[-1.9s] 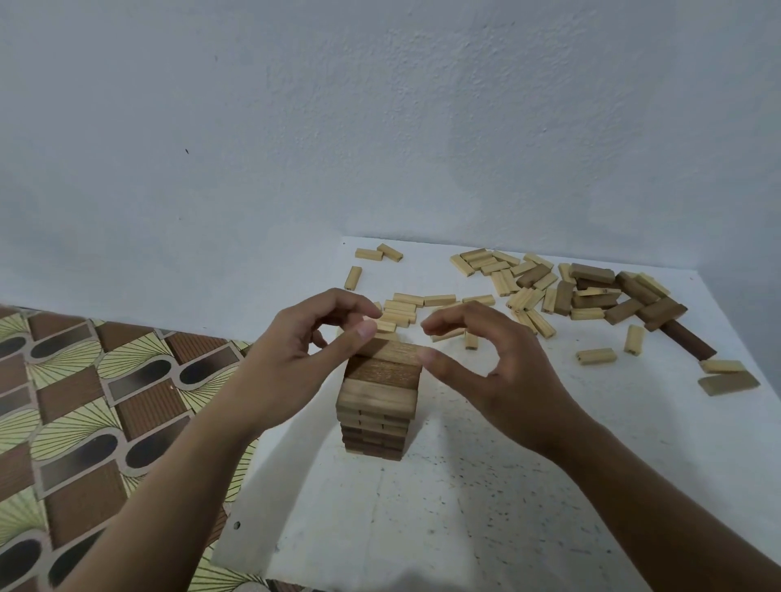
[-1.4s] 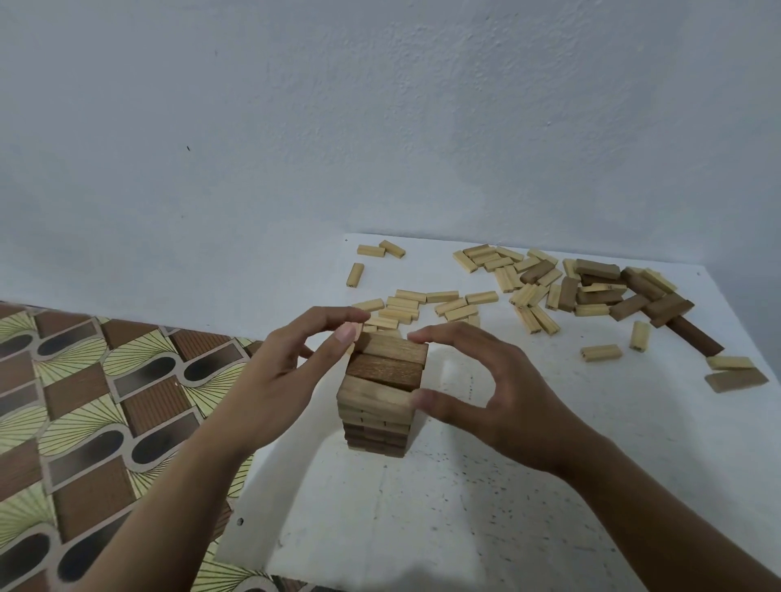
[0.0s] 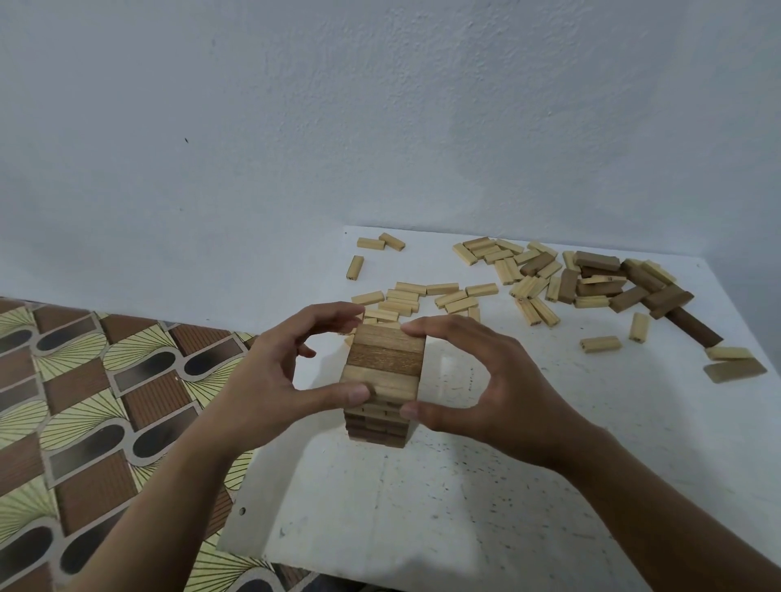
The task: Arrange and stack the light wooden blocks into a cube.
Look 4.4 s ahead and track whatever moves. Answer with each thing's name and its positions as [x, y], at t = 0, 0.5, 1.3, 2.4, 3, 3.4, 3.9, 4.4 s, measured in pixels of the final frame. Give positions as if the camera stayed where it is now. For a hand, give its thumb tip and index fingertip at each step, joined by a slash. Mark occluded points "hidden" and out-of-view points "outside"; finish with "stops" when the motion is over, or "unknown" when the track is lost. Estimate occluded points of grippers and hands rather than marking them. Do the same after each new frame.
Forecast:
left hand: [362, 384]/[356, 313] [324, 352]/[353, 319] [351, 369]/[356, 325] [349, 376]/[350, 321] [350, 373]/[355, 323] [341, 363]/[355, 321] [348, 374]/[354, 324] [351, 376]/[354, 323]
right hand: [405, 408]/[406, 328] [436, 340]/[406, 328] [428, 347]/[401, 328] [399, 412]/[406, 324] [405, 392]/[408, 320] [427, 370]/[421, 322] [407, 391]/[433, 324] [397, 395]/[430, 331]

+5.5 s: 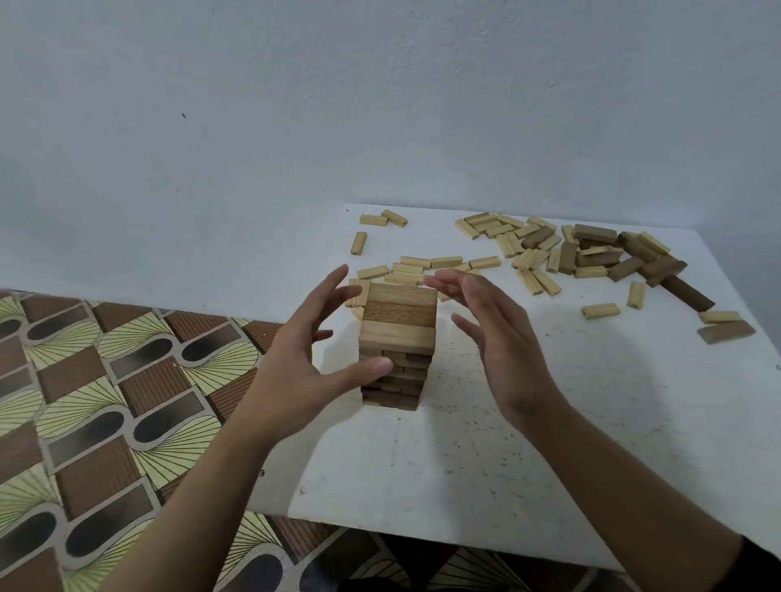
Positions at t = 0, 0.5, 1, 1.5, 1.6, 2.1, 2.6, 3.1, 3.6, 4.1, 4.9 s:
brown wooden block: [567, 258] [567, 258] [567, 258] [567, 258] [567, 258] [567, 258] [567, 258] [567, 258] [567, 258] [573, 260] [552, 322]
light wooden block: [599, 311] [599, 311] [599, 311] [599, 311] [599, 311] [599, 311] [599, 311] [565, 307] [546, 276] hidden hidden
light wooden block: [636, 294] [636, 294] [636, 294] [636, 294] [636, 294] [636, 294] [613, 293] [592, 291] hidden hidden hidden
left hand: [387, 365]/[348, 266] [416, 373]/[367, 249] [416, 373]/[370, 249] [399, 284]/[395, 256] [389, 260]/[393, 253] [572, 224]/[575, 214] [608, 304]/[607, 284] [545, 316]/[549, 298] [559, 292]/[555, 270] [587, 290]/[585, 265] [554, 361]/[563, 336]
right hand: [469, 280]/[433, 277] [433, 289]/[411, 285] [434, 287]/[412, 285] [447, 270]/[427, 268] [450, 264]/[434, 266] [554, 240]/[540, 248] [644, 294]/[636, 290] [582, 311]/[580, 306] [591, 282]/[589, 256] [598, 292]/[589, 276] [618, 289]/[618, 260]

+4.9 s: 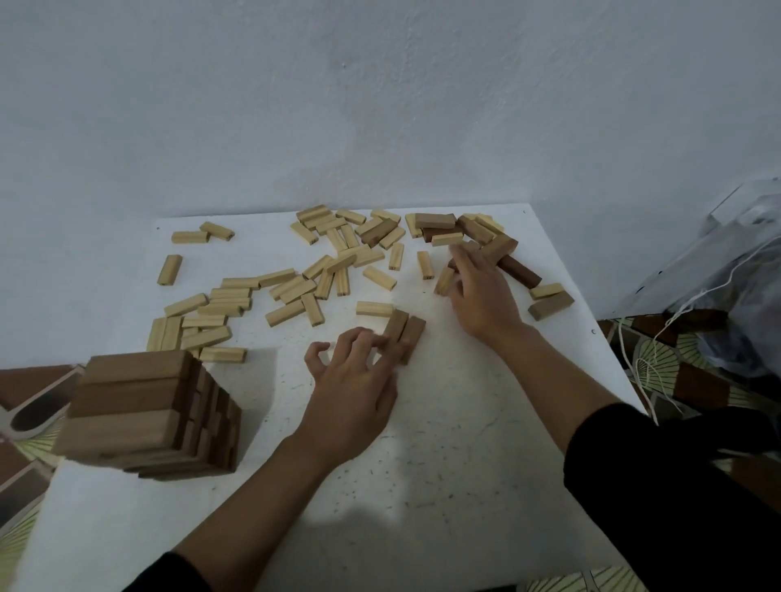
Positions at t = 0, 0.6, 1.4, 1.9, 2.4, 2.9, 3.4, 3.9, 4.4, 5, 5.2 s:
brown wooden block: [394, 327] [376, 363] [356, 396] [359, 410] [359, 413] [363, 408] [365, 361] [199, 327] [87, 366] [88, 390] [88, 392]
brown wooden block: [411, 336] [411, 336] [373, 389] [380, 408] [378, 410] [382, 404] [389, 355] [236, 327] [120, 367] [119, 390] [118, 392]
brown wooden block: [467, 250] [444, 350] [392, 387] [397, 403] [397, 405] [401, 398] [412, 350] [267, 324] [147, 366] [140, 388] [138, 391]
left hand: [389, 374]/[401, 343] [375, 410]/[388, 375] [378, 422]/[362, 362] [394, 445]/[366, 389] [391, 447]/[370, 388] [391, 444]/[370, 378] [399, 409]/[369, 309] [226, 409]/[226, 258] [92, 445]/[114, 304] [92, 457]/[112, 327] [94, 457]/[118, 331]
right hand: [456, 279]/[455, 248] [441, 375]/[437, 345] [382, 429]/[370, 355] [391, 444]/[375, 374] [392, 444]/[369, 378] [395, 433]/[376, 369] [406, 392]/[383, 312] [254, 387]/[243, 276] [85, 441]/[131, 317] [68, 470]/[126, 337] [66, 474]/[120, 340]

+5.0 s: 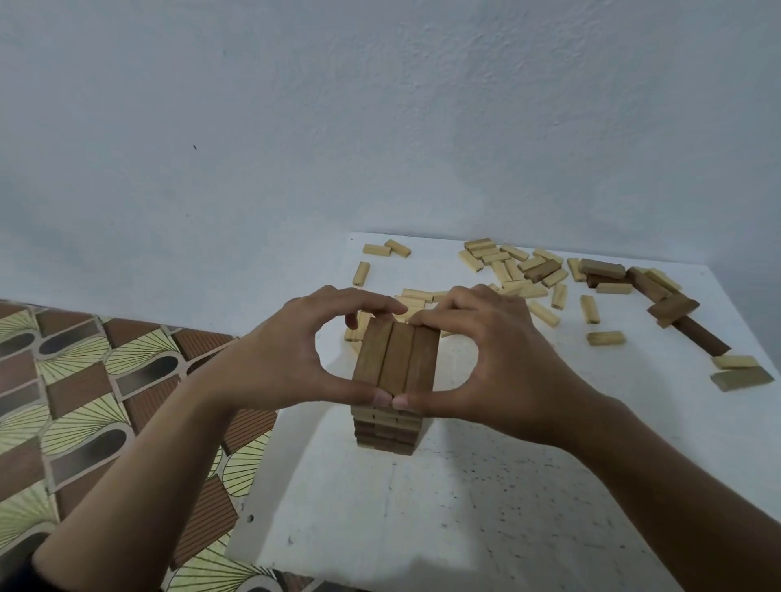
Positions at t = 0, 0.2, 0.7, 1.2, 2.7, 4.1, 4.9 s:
wooden block tower: [390, 417] [390, 417] [390, 417] [391, 390] stops
left hand: [385, 403]/[403, 309] [384, 403]/[404, 314] [384, 379]/[392, 299] [383, 404]/[390, 317] [386, 403]/[391, 326] [337, 326]/[351, 318] [397, 340]/[377, 290]
right hand: [387, 406]/[402, 320] [390, 408]/[399, 321] [418, 357]/[419, 300] [407, 412]/[414, 322] [404, 414]/[415, 331] [475, 337]/[469, 335] [391, 339]/[391, 298]

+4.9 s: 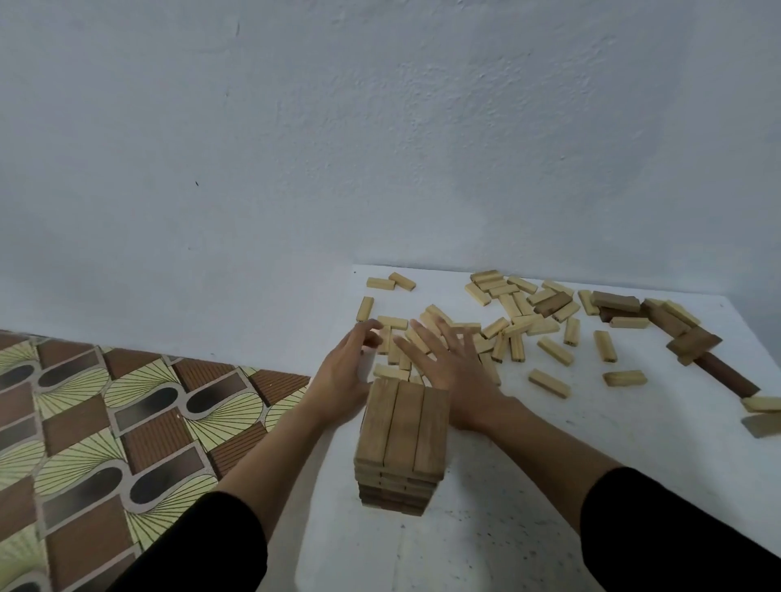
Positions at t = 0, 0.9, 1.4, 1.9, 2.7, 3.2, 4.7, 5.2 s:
light wooden block: [365, 309] [401, 327] hidden hidden hidden hidden hidden hidden
light wooden block: [381, 283] [381, 283] [382, 282] [394, 302] [432, 339] hidden hidden hidden
bunch of light wooden blocks: [409, 348] [466, 337] [487, 340] [490, 336] [509, 343] [509, 351] [498, 365] [498, 365]
left hand: [403, 383]/[382, 329] [384, 327]/[395, 310] [381, 305]/[383, 279] [380, 320]/[391, 303] [409, 332]/[426, 336] [359, 380]/[382, 374] [385, 507]/[386, 420] [385, 505]/[385, 421]
right hand: [396, 383]/[396, 336] [428, 350]/[435, 330] [417, 336]/[418, 313] [404, 306]/[400, 282] [436, 340]/[436, 313] [447, 371]/[440, 352] [405, 519]/[410, 434] [403, 516]/[408, 432]

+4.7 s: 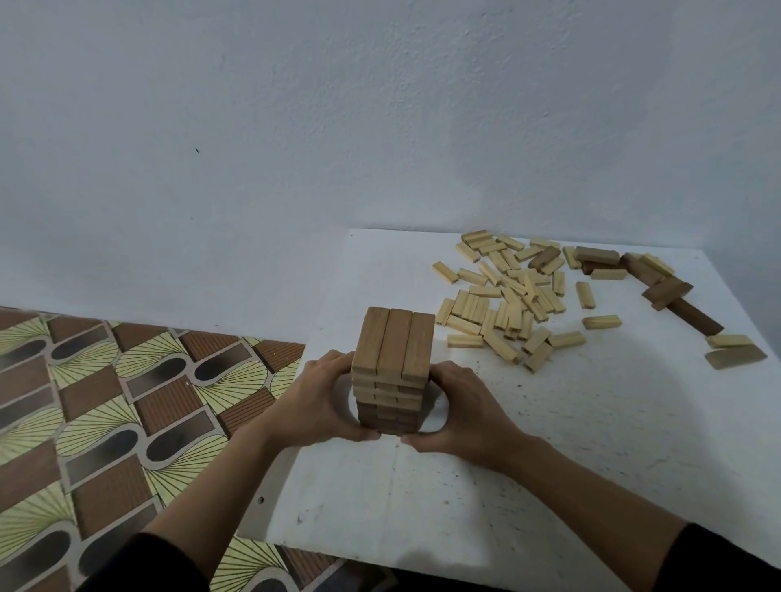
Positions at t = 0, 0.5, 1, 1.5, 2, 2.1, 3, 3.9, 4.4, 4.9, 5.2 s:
wooden block tower: [392, 371] [392, 370] [393, 362] [393, 329] [388, 298] [388, 296] [386, 289] stops
left hand: [381, 429]/[381, 359] [381, 428]/[381, 361] [381, 419]/[381, 351] [380, 387]/[379, 328] [377, 356]/[376, 305] [377, 352]/[376, 304] [367, 364]/[351, 314] [526, 383]/[532, 359] [545, 331]/[541, 317] [552, 267]/[554, 261] [549, 270]/[547, 261]
right hand: [398, 437]/[403, 370] [397, 436]/[401, 367] [399, 426]/[402, 361] [399, 392]/[400, 333] [396, 357]/[397, 306] [396, 353]/[398, 304] [424, 347]/[439, 291] [594, 374]/[594, 359] [612, 329]/[609, 319] [594, 266]/[592, 250] [598, 268]/[589, 263]

